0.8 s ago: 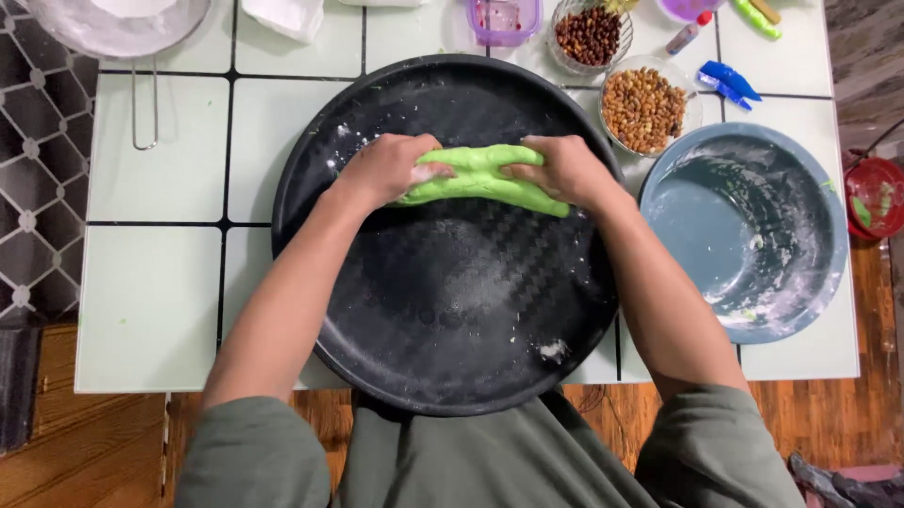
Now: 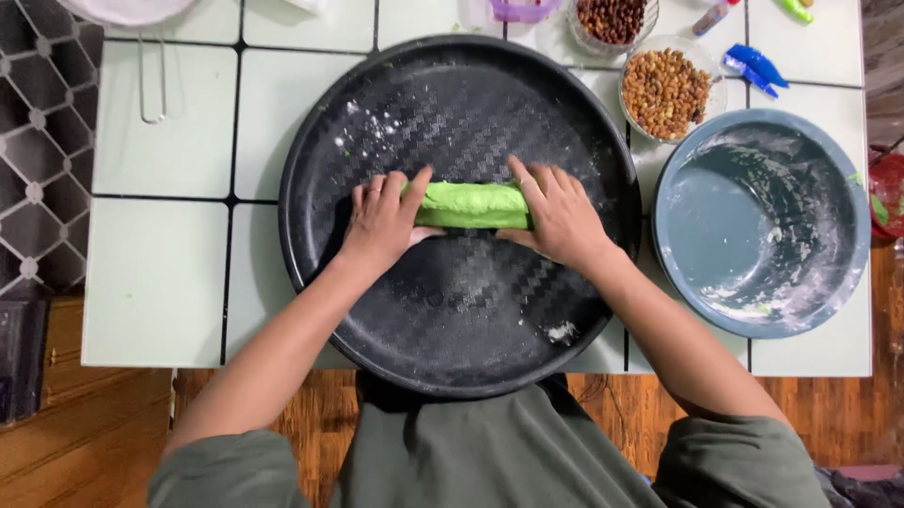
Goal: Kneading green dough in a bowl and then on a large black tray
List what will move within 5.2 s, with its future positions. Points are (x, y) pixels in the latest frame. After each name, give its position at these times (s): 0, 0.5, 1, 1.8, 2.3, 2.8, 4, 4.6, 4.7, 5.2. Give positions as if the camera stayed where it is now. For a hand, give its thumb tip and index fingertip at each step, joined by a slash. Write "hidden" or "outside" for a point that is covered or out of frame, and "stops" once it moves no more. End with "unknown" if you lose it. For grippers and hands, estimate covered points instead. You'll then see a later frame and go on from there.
green dough: (473, 206) (479, 195) (467, 182) (449, 201) (473, 213) (470, 213) (477, 160) (453, 191) (457, 189) (464, 185)
left hand: (438, 235)/(428, 168) (368, 207)/(363, 187) (441, 167)/(425, 151) (441, 236)/(418, 149) (462, 247)/(461, 203) (465, 192)/(439, 187) (439, 156)/(427, 151) (477, 201)/(469, 156) (474, 199)/(464, 166) (473, 164)/(452, 162)
right hand: (497, 239)/(511, 157) (570, 214)/(580, 187) (501, 217)/(500, 149) (463, 183)/(444, 150) (528, 236)/(518, 206) (472, 175)/(486, 182) (515, 168)/(511, 138) (493, 178)/(489, 137) (476, 180)/(478, 154) (487, 143)/(503, 141)

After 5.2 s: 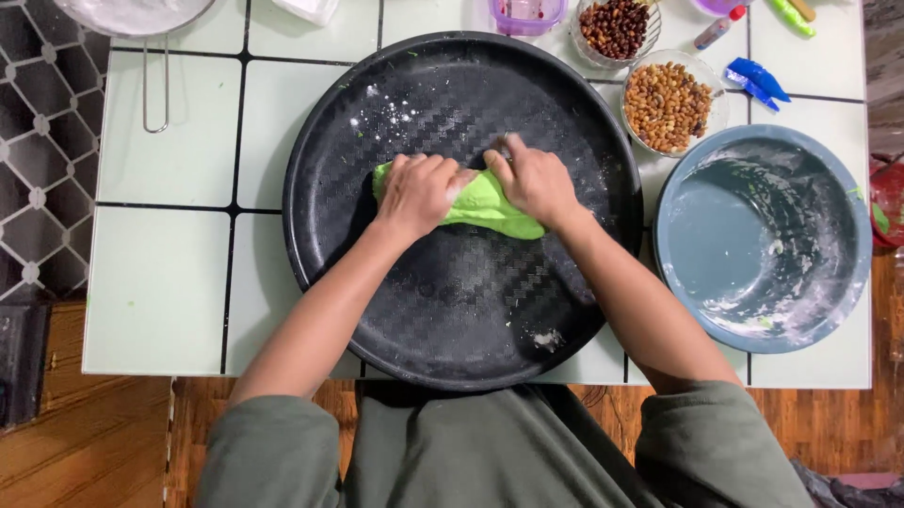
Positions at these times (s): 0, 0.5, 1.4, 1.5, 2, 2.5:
green dough: (466, 199) (473, 195) (467, 196) (451, 208) (446, 204) (442, 204)
left hand: (475, 179)/(455, 176) (456, 223)/(447, 167) (422, 186)/(391, 156) (410, 179)/(382, 143) (428, 197)/(428, 157) (443, 189)/(423, 161)
right hand: (489, 158)/(505, 155) (490, 220)/(498, 158) (477, 225)/(476, 171) (470, 249)/(466, 186) (444, 251)/(467, 151) (450, 238)/(443, 162)

